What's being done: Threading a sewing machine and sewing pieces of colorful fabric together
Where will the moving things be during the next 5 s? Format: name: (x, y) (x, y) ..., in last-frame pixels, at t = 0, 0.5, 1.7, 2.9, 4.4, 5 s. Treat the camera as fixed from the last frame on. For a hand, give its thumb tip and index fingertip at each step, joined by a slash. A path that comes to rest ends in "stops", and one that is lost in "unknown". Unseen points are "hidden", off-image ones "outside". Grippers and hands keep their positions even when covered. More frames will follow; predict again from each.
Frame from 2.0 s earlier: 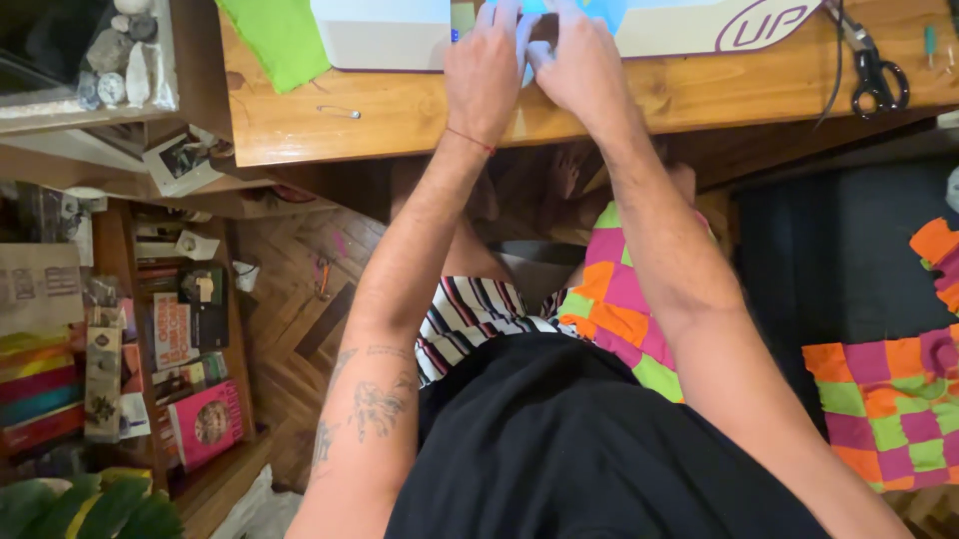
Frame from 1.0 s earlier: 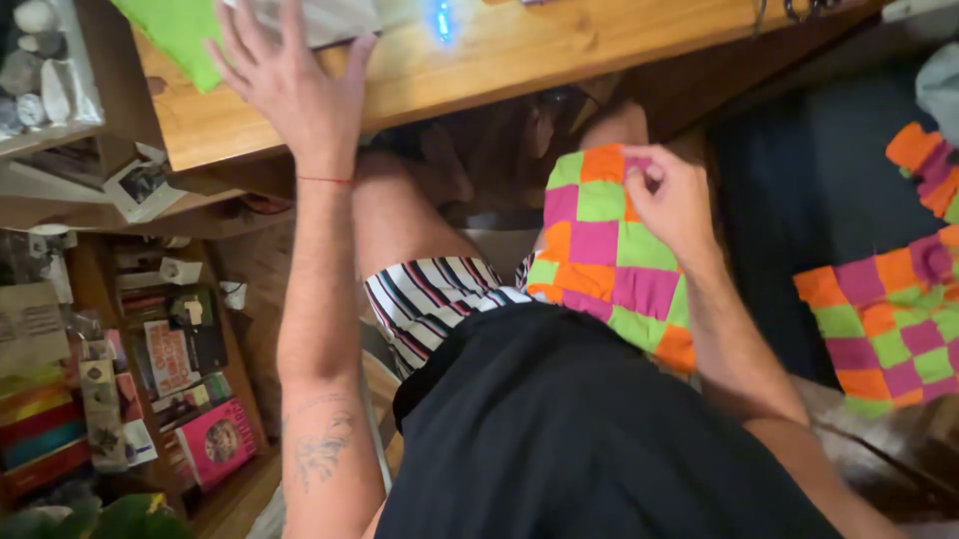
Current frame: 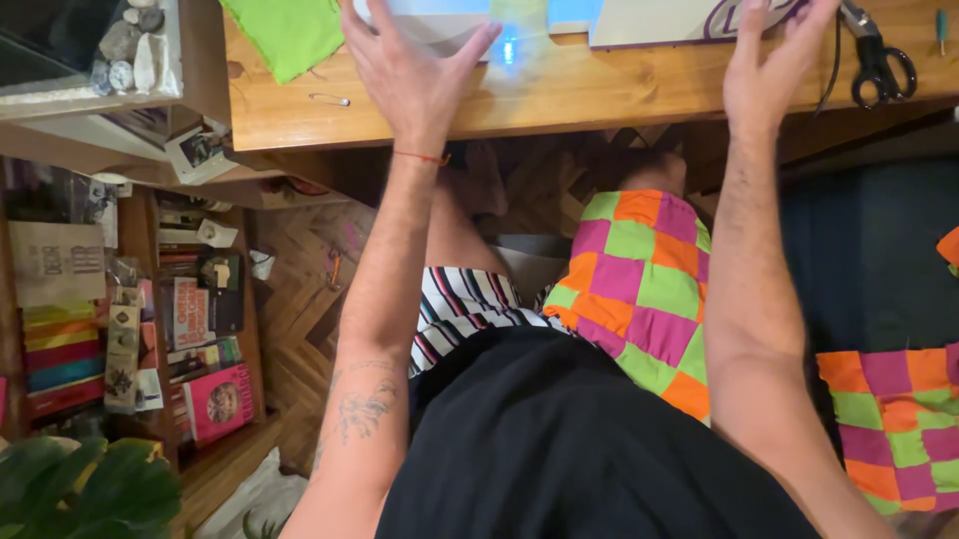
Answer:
white sewing machine extension tray: (432, 22) (497, 2) (516, 11) hidden hidden hidden
orange, pink and green checkered patchwork piece: (635, 292) (635, 292) (635, 292) (635, 292) (607, 354) (664, 283)
left hand: (493, 25)/outside (534, 14)/outside outside (569, 157)/(561, 148) (558, 349)/(551, 358) (506, 270)/(544, 241)
right hand: (761, 2)/outside outside outside (734, 173)/(741, 193) unknown

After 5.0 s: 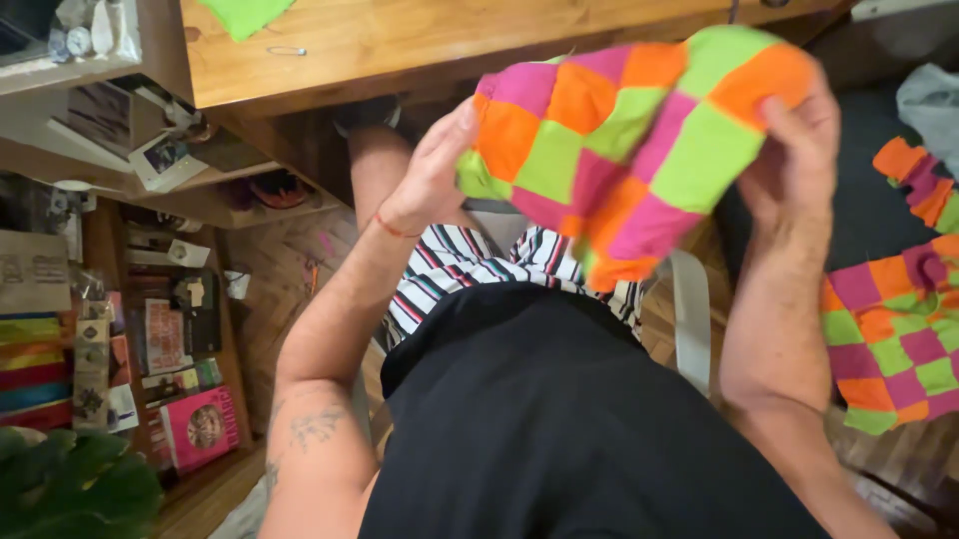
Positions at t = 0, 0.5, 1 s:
orange, pink and green checkered patchwork piece: (629, 147) (605, 220) (603, 185)
left hand: (477, 118)/(508, 91) (525, 173)/(539, 154) (517, 184)/(539, 151)

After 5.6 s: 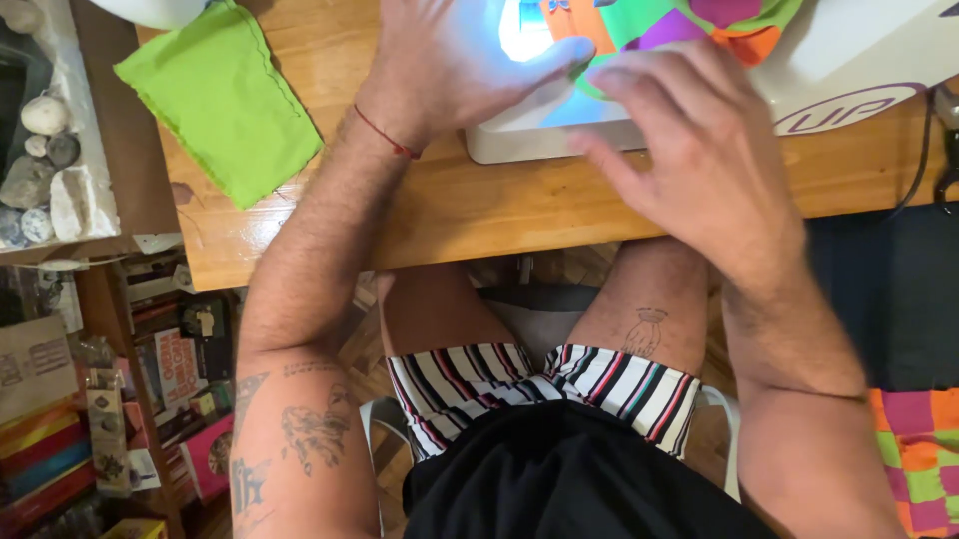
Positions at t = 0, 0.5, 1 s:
orange, pink and green checkered patchwork piece: (667, 30) (682, 44) (687, 35)
right hand: (562, 141)/(599, 76) (579, 98)/(600, 68) (577, 88)/(583, 43)

